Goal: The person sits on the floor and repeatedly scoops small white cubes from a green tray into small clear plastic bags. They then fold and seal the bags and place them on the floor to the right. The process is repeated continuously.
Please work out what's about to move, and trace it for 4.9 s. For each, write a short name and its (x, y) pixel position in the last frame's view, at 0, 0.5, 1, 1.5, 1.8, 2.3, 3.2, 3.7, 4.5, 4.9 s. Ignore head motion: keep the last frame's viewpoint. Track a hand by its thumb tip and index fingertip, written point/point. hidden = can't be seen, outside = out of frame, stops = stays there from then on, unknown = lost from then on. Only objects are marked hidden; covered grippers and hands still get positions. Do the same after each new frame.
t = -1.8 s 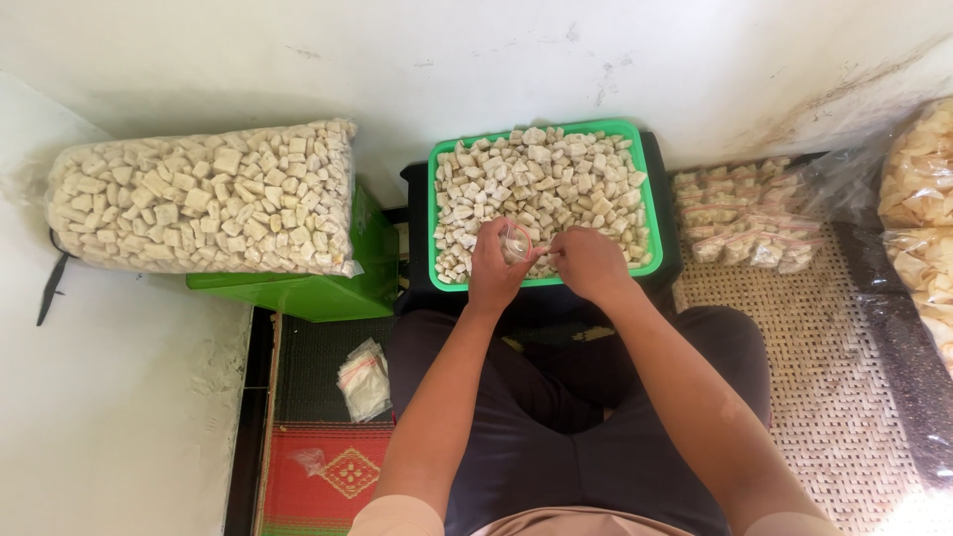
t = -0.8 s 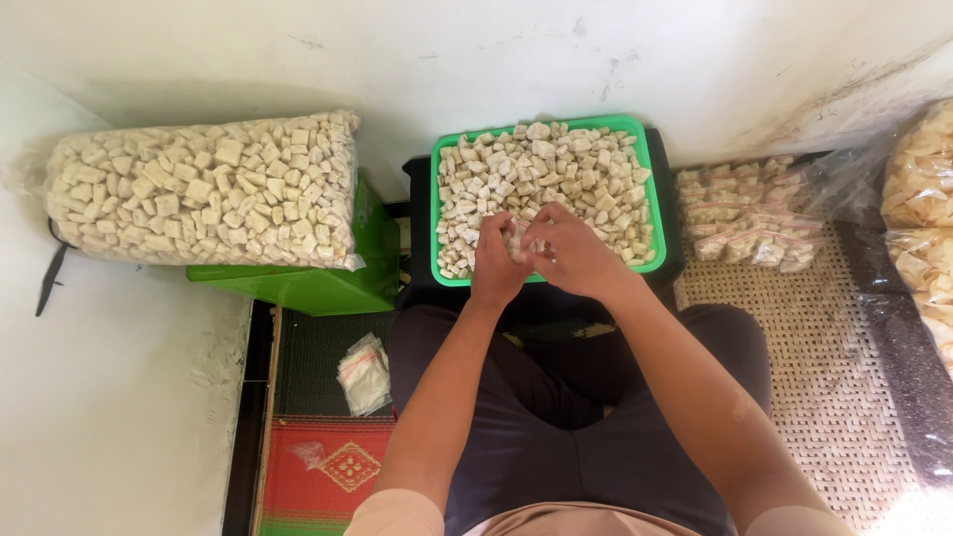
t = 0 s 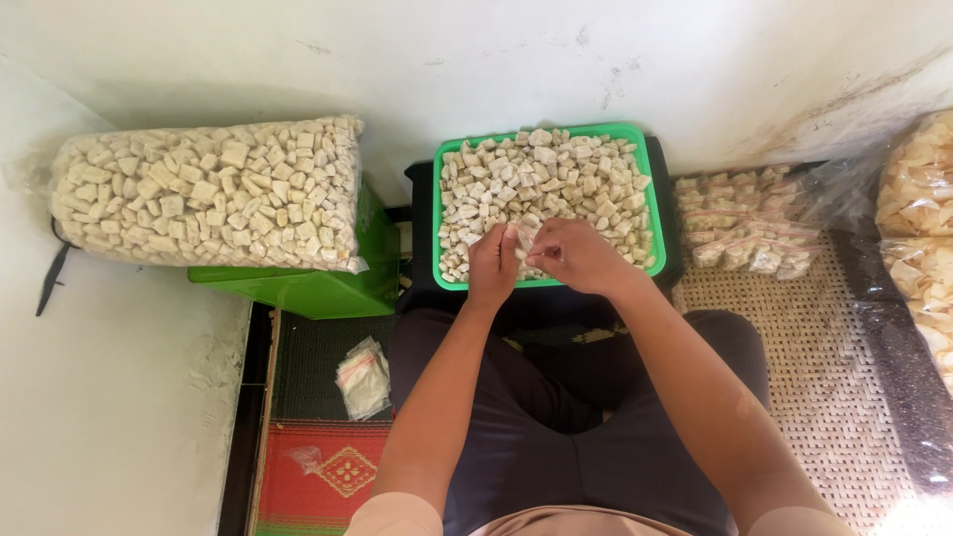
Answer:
small clear zip bag: (524, 246) (528, 244) (525, 241) (524, 244) (523, 246) (520, 248) (521, 242) (519, 246) (527, 238) (508, 257)
left hand: (510, 228)/(517, 249) (559, 262)/(520, 218) (542, 252)/(513, 221) (545, 249)/(513, 225) (545, 251)/(516, 230) (542, 248)/(518, 226) (544, 248)/(508, 209) (543, 246)/(508, 213) (535, 246)/(516, 220) (526, 252)/(514, 230)
right hand: (532, 261)/(531, 257) (545, 234)/(546, 241) (554, 219)/(548, 221) (564, 259)/(557, 243) (557, 257)/(552, 240) (528, 240)/(529, 237) (529, 244)/(523, 249) (533, 254)/(533, 251) (539, 253)/(541, 252) (513, 261)/(509, 262)

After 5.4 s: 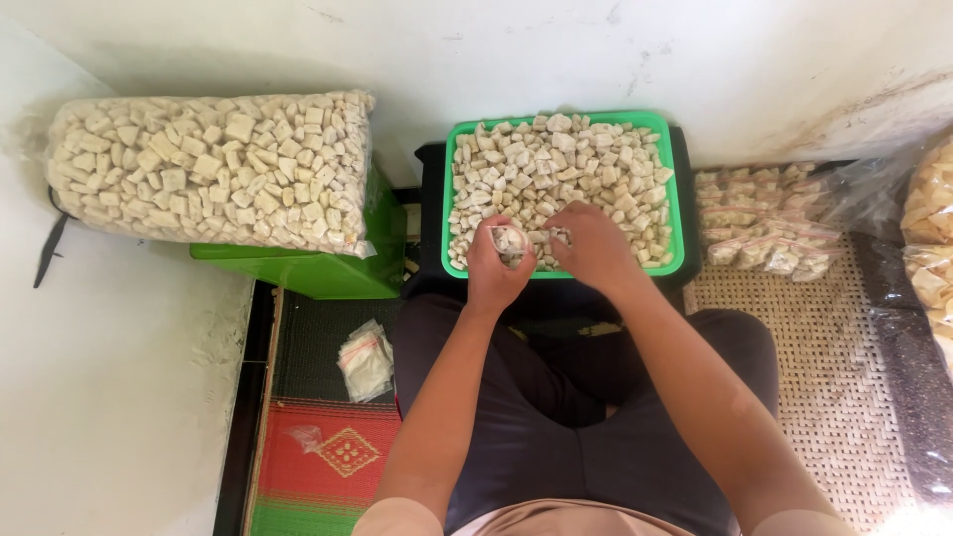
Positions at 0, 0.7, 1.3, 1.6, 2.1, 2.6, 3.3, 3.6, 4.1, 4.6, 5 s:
small clear zip bag: (511, 244) (524, 244) (529, 247) (528, 247) (541, 249) (569, 295) (596, 325) (594, 331) (603, 333) (603, 323) (600, 331)
white snack cube: hidden (556, 215) (528, 241) hidden hidden hidden hidden hidden hidden hidden hidden
left hand: (528, 247)/(507, 218) (544, 255)/(521, 222) (547, 259)/(523, 227) (547, 256)/(527, 228) (528, 231)/(533, 225) (563, 269)/(555, 264) (587, 302)/(575, 310) (585, 301)/(575, 312) (599, 311)/(588, 316) (584, 307)/(574, 308) (607, 319)/(592, 313)
right hand: (555, 243)/(547, 228) (567, 225)/(563, 211) (542, 241)/(544, 239) (536, 248)/(534, 239) (548, 230)/(547, 234) (583, 271)/(585, 267) (613, 305)/(611, 307) (599, 318)/(606, 298) (612, 319)/(612, 313) (628, 315)/(634, 312) (616, 321)/(622, 317)

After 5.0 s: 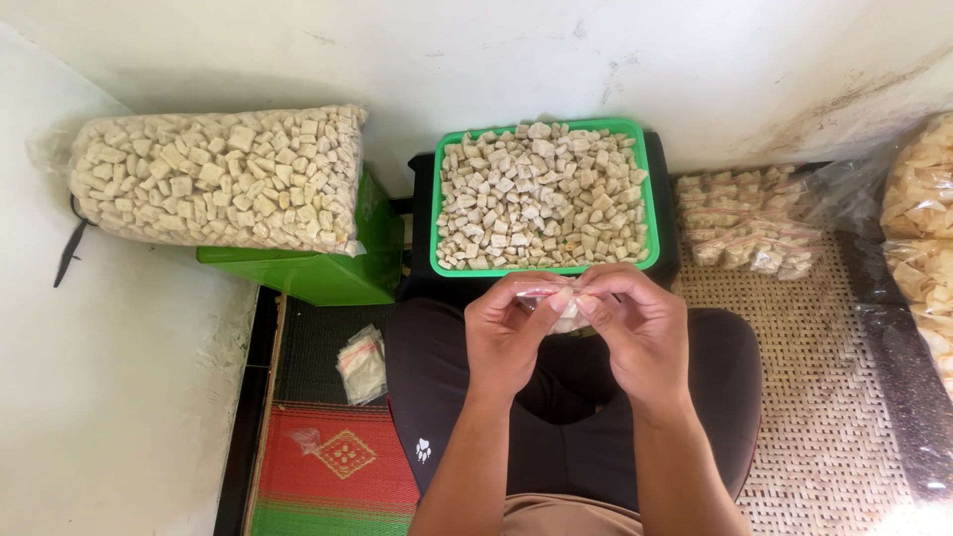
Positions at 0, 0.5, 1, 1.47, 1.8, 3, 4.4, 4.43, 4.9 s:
small clear zip bag: (563, 308) (570, 309) (568, 306) (585, 303) (630, 287) (729, 263) (739, 255) (742, 251) (757, 231)
left hand: (568, 296)/(556, 292) (563, 298)/(553, 295) (564, 296)/(552, 295) (587, 290)/(573, 296) (627, 281)/(614, 281) (694, 229)/(682, 240) (696, 228)/(682, 243) (696, 229)/(682, 243) (618, 222)/(612, 245)
right hand: (576, 299)/(583, 295) (587, 293)/(591, 293) (580, 295)/(584, 292) (578, 292)/(582, 289) (619, 278)/(621, 282) (729, 267)/(724, 262) (741, 255)/(749, 245) (741, 251)/(751, 241) (616, 242)/(614, 234)

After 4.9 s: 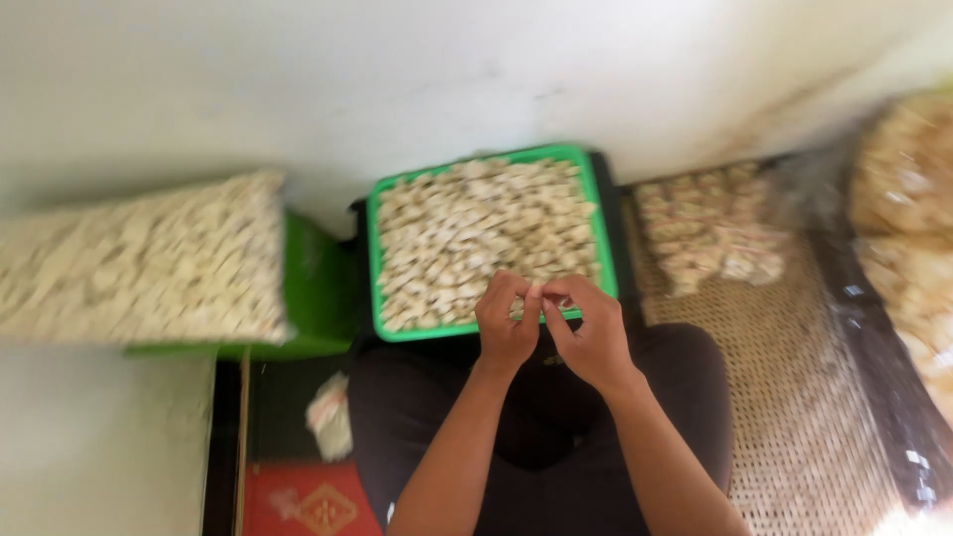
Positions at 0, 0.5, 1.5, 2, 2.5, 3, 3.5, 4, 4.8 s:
small clear zip bag: hidden hidden hidden hidden (295, 447) (298, 438) (295, 450) (265, 460) (345, 415)
left hand: (539, 282)/(538, 306) (321, 408)/(324, 415) (328, 435)/(322, 434) (317, 434)/(312, 441) (290, 449)/(294, 454) (285, 451)/(291, 455) (265, 470)/(263, 478) (249, 467)/(242, 461) (355, 432)/(338, 417)
right hand: (542, 301)/(538, 294) (326, 450)/(316, 440) (305, 496)/(293, 488) (308, 470)/(301, 456) (295, 435)/(291, 441) (311, 424)/(307, 417) (320, 425)/(312, 424) (267, 439)/(270, 437) (342, 413)/(346, 413)

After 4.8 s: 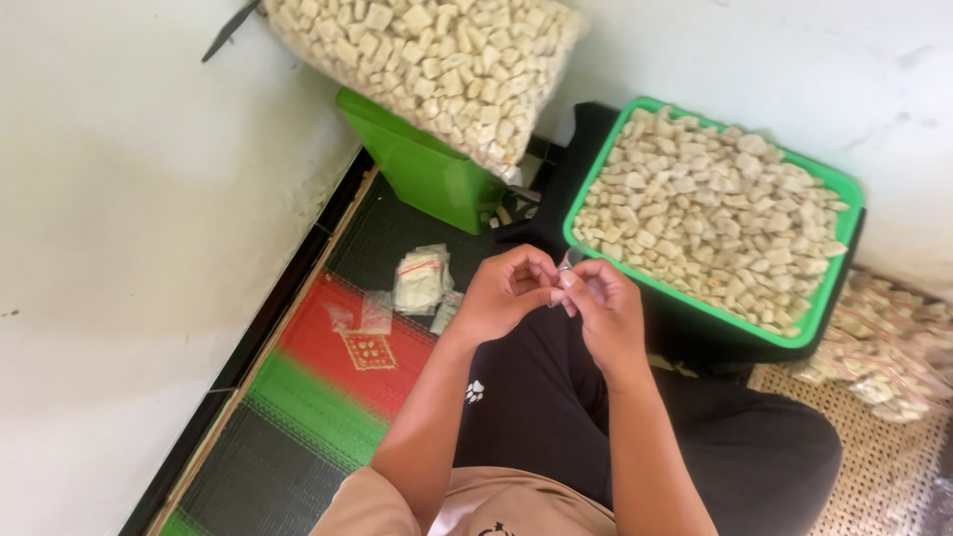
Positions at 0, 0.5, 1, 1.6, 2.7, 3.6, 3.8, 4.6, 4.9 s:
small clear zip bag: (564, 277) (653, 329) (674, 351) (702, 355) hidden (649, 218) (655, 217) (659, 226) (658, 226)
left hand: (562, 297)/(557, 275) (632, 340)/(644, 322) (655, 364)/(670, 341) (705, 439)/(722, 361) (693, 381)/(711, 362) (686, 223)/(662, 212) (683, 223)/(659, 214) (688, 231)/(660, 225) (687, 233)/(658, 228)
right hand: (565, 274)/(566, 276) (644, 361)/(635, 373) (650, 395)/(660, 392) (688, 366)/(686, 384) (660, 406)/(674, 395) (710, 222)/(726, 177) (696, 226)/(711, 172) (688, 250)/(695, 226) (704, 258)/(720, 226)

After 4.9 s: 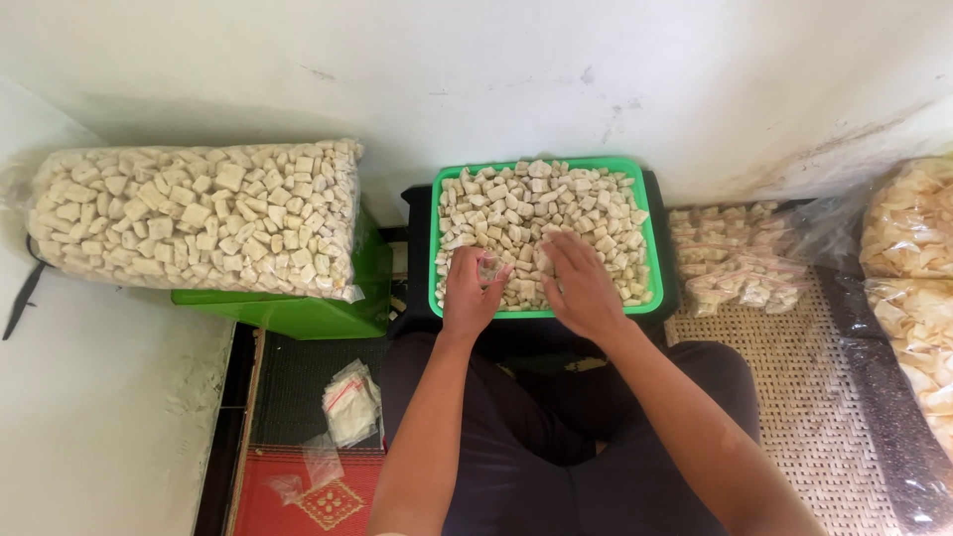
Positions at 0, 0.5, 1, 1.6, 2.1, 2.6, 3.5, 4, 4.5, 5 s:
small clear zip bag: (490, 271) (492, 271) (498, 273) (488, 273) (493, 279) (492, 284) (524, 289) (533, 281) (535, 281) (538, 290)
handful of white cubes: hidden hidden hidden (550, 288) (534, 271) (507, 273) (525, 295) (538, 294) stops
left hand: (514, 266)/(491, 272) (513, 266)/(492, 270) (522, 271)/(496, 269) (512, 270)/(485, 256) (513, 271)/(485, 255) (502, 274)/(484, 272) (510, 269)/(528, 283) (530, 287)/(535, 287) (542, 310)/(536, 289) (523, 277)/(544, 282)
right hand: (543, 275)/(542, 244) (544, 295)/(536, 276) (544, 274)/(546, 263) (535, 290)/(531, 285) (534, 281)/(541, 269) (499, 285)/(492, 281) (532, 284)/(524, 283) (543, 274)/(549, 262) (545, 281)/(552, 268) (547, 288)/(542, 280)

